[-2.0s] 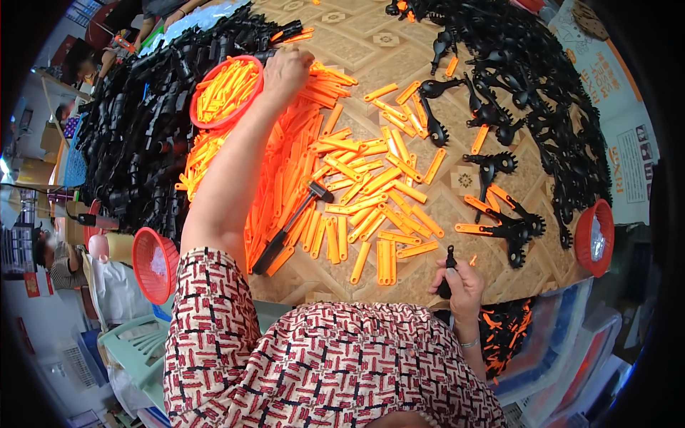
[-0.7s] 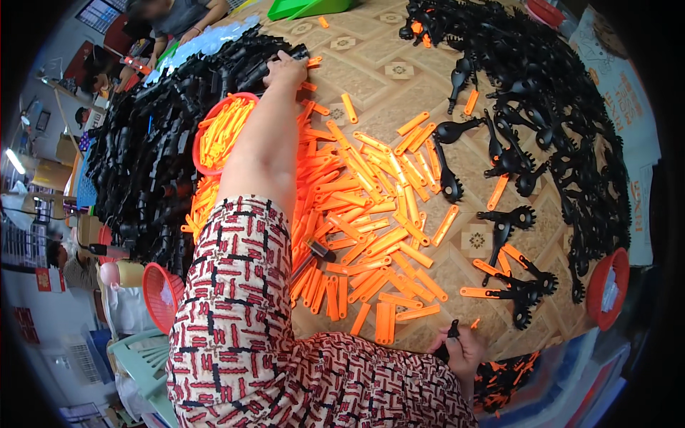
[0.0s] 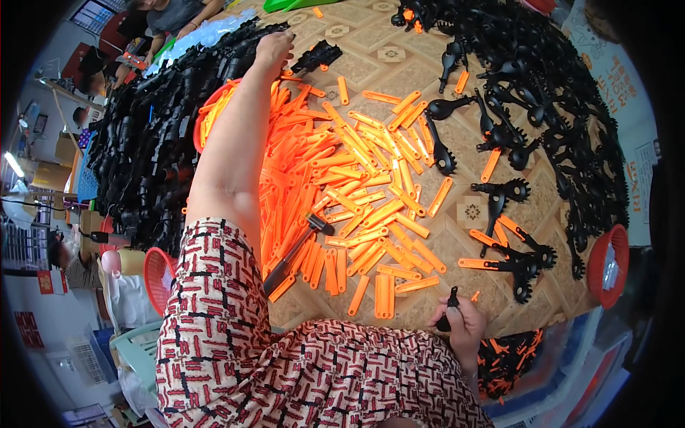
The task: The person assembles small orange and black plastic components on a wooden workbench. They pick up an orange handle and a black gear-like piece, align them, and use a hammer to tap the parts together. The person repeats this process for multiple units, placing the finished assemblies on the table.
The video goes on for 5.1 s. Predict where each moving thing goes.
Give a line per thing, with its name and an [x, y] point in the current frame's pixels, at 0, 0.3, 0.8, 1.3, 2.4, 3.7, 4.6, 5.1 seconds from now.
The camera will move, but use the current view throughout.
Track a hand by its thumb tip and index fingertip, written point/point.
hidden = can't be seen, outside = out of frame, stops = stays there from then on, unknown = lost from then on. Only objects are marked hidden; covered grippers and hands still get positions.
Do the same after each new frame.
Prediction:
black toothed spoon head: [447, 311] [447, 304] [447, 301] [451, 295] [445, 314] [431, 334] [383, 361] [380, 340]
orange plastic handle: hidden hidden hidden hidden hidden hidden [346, 361] [340, 344]
bunch of black plastic parts: [317, 57] [313, 45] [288, 34] [290, 51] [290, 51] hidden hidden hidden
left hand: [294, 30]/[291, 34] [308, 58]/[302, 39] [292, 48]/[299, 44] [247, 65]/[254, 55] [349, 98]/[337, 89] [343, 262]/[349, 248] [347, 371]/[362, 358] [337, 342]/[340, 337]
right hand: [448, 305]/[441, 302] [447, 299]/[440, 294] [446, 293]/[439, 289] [450, 290]/[442, 283] [445, 307]/[436, 302] [435, 324]/[426, 317] [383, 348]/[375, 343] [379, 347]/[376, 343]

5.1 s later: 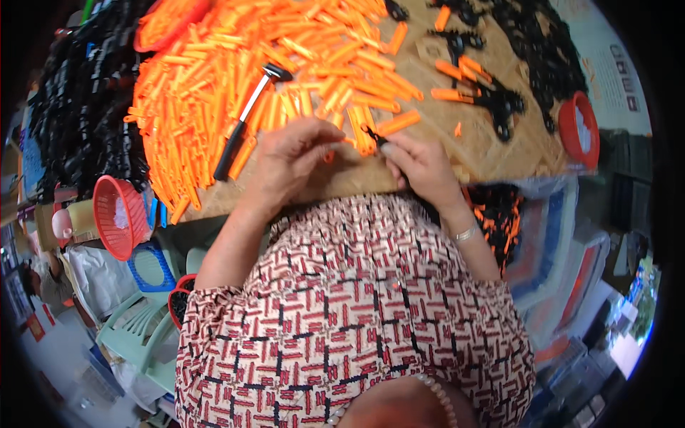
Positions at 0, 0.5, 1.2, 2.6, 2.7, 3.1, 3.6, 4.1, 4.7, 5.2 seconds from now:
black toothed spoon head: [384, 146] [386, 151] [375, 173] [457, 160] [460, 159] hidden hidden hidden hidden [485, 98]
orange plastic handle: [334, 150] [372, 150] [359, 170] [451, 125] [452, 123] [457, 122] [457, 111] [462, 114] [464, 103] [464, 83]
heap of orange handles: [241, 75] [241, 75] [241, 75] [226, 77] [222, 75] [236, 69] [236, 69] [244, 51] [239, 52] [242, 41]
left hand: [330, 148]/[333, 137] [357, 151]/[368, 142] [350, 176]/[348, 165] [345, 47]/[339, 11] [337, 80]/[336, 42] [335, 107]/[334, 75] [369, 108]/[367, 74] [367, 23]/outside outside outside
right hand: [385, 153]/[379, 154] [385, 156]/[388, 159] [377, 177]/[370, 167] [455, 148]/[460, 131] [457, 147]/[461, 130] [461, 144]/[465, 129] [466, 131]/[470, 115] [471, 130]/[478, 113] [476, 114]/[477, 98] [479, 95]/[486, 76]

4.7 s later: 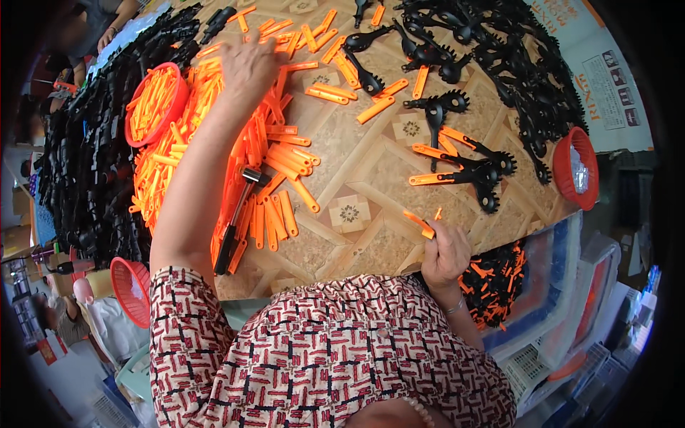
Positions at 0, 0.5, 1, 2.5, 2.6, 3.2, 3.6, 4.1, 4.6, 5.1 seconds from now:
black toothed spoon head: hidden [441, 217] [438, 170] [438, 268] [444, 266] stops
orange plastic handle: [420, 224] [420, 203] [423, 176] [425, 242] [433, 239] [434, 248] [433, 246] [429, 247] [428, 243] [430, 249]
heap of orange handles: [225, 139] [236, 87] [236, 261] stops
left hand: [288, 55]/[274, 40] [278, 10]/[268, 5] outside [387, 123]/[383, 86] [375, 78]/[373, 64] [327, 97]/[334, 87] [358, 102]/[365, 79] [382, 137]/[391, 113] [342, 102]/[334, 75] [335, 93]/[327, 71]
right hand: [432, 232]/[433, 218] [437, 210]/[443, 191] [428, 162]/[428, 159] [432, 257]/[439, 251] [436, 255]/[444, 248] [443, 260]/[451, 253] [442, 258]/[446, 251] [439, 258]/[442, 252] [438, 256]/[441, 248] [441, 259]/[445, 253]

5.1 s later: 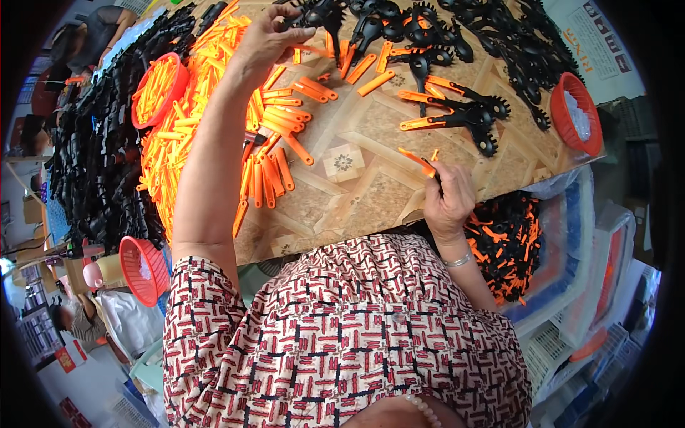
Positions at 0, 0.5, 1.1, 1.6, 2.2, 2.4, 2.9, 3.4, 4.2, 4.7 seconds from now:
hammer with black grip: [249, 150] [249, 150] [249, 150] [249, 150] [233, 175] [242, 169] [308, 215] [304, 204] stops
black toothed spoon head: [439, 185] [439, 186] [436, 188] [434, 188] [424, 184] [429, 188] [427, 193] [428, 193] [418, 193] [421, 193]
orange plastic handle: [417, 162] [420, 162] [418, 166] [421, 160] [406, 155] [412, 157] [410, 165] [411, 160] [402, 160] [405, 160]
heap of orange handles: [209, 123] [209, 123] [209, 123] [209, 123] [209, 123] [209, 123] [209, 123] [159, 207] [185, 157] [182, 157]
left hand: [305, 30]/[298, 17] outside [301, 48]/[295, 29] [324, 218]/[323, 199] [215, 207]/[202, 198] [214, 200]/[204, 193] [269, 239]/[258, 230] [206, 277]/[166, 263] [218, 207]/[173, 179] [168, 200]/[161, 195]
right hand: [433, 174]/[433, 162] [430, 174]/[428, 161] [426, 178]/[422, 166] [405, 184]/[404, 174] [394, 185]/[389, 173] [400, 190]/[393, 178] [397, 196]/[390, 183] [383, 201]/[383, 190] [379, 206]/[376, 198] [383, 205]/[381, 194]

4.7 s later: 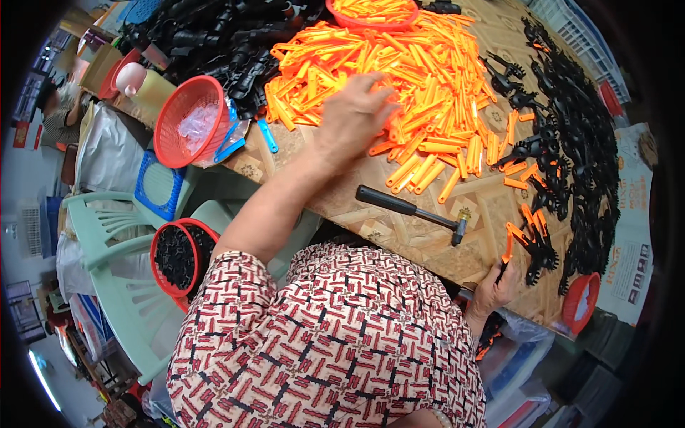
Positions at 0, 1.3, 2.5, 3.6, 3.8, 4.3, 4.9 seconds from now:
black toothed spoon head: [501, 273] [485, 264] [520, 267] stops
orange plastic handle: [508, 245] [493, 228] [494, 245] stops
black toothed spoon head: hidden hidden hidden [467, 236] [457, 243] [445, 242] [444, 255]
orange plastic handle: hidden [444, 189] [456, 237] [436, 206] [439, 212] [435, 233] [431, 242]
heap of orange handles: [391, 86] [398, 112] stops
left hand: [395, 107]/[390, 95] [427, 189]/[443, 180] [449, 239]/[459, 232] [434, 212]/[445, 202] [434, 216]/[446, 207] [426, 232]/[438, 226] [421, 244]/[429, 227]
right hand: [500, 262]/[509, 256] [491, 250]/[480, 245] [542, 187]/[540, 176] [466, 225]/[459, 224] [452, 233]/[448, 232] [442, 242]/[441, 241] [437, 255]/[442, 249]

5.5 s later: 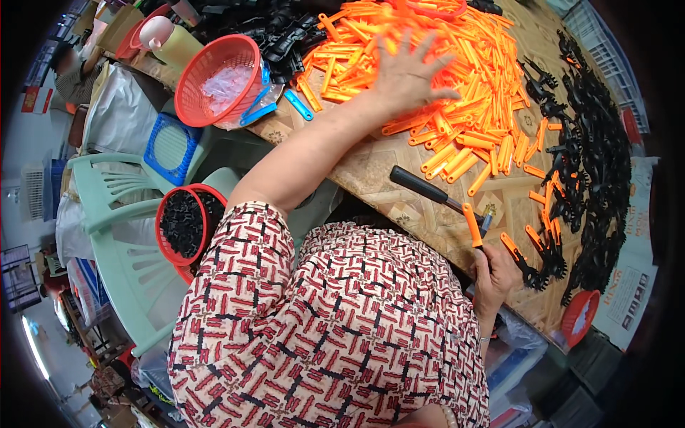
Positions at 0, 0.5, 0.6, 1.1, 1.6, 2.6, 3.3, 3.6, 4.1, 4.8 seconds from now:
black toothed spoon head: [484, 259] [485, 257] [486, 258] [490, 260] [546, 262] [516, 253] [508, 252] stops
orange plastic handle: [472, 225] [481, 222] [483, 223] [497, 228] [550, 233] [500, 234] [493, 233] stops
left hand: [456, 99]/[451, 52] [448, 168]/[461, 146] [442, 166]/[455, 146] [397, 117]/[403, 108] [393, 105]/[396, 97] [387, 13]/[391, 14] [446, 35]/[447, 20] [428, 13]/[425, 18] [330, 55]/[330, 62] [459, 98]/[472, 82]
right hand: [478, 251]/[481, 247] [483, 249]/[485, 246] [485, 249]/[487, 246] [492, 250]/[493, 246] [542, 257]/[553, 246] [515, 254]/[525, 246] [507, 253]/[515, 245] [509, 255]/[517, 245] [505, 256]/[513, 246] [503, 255]/[511, 244]

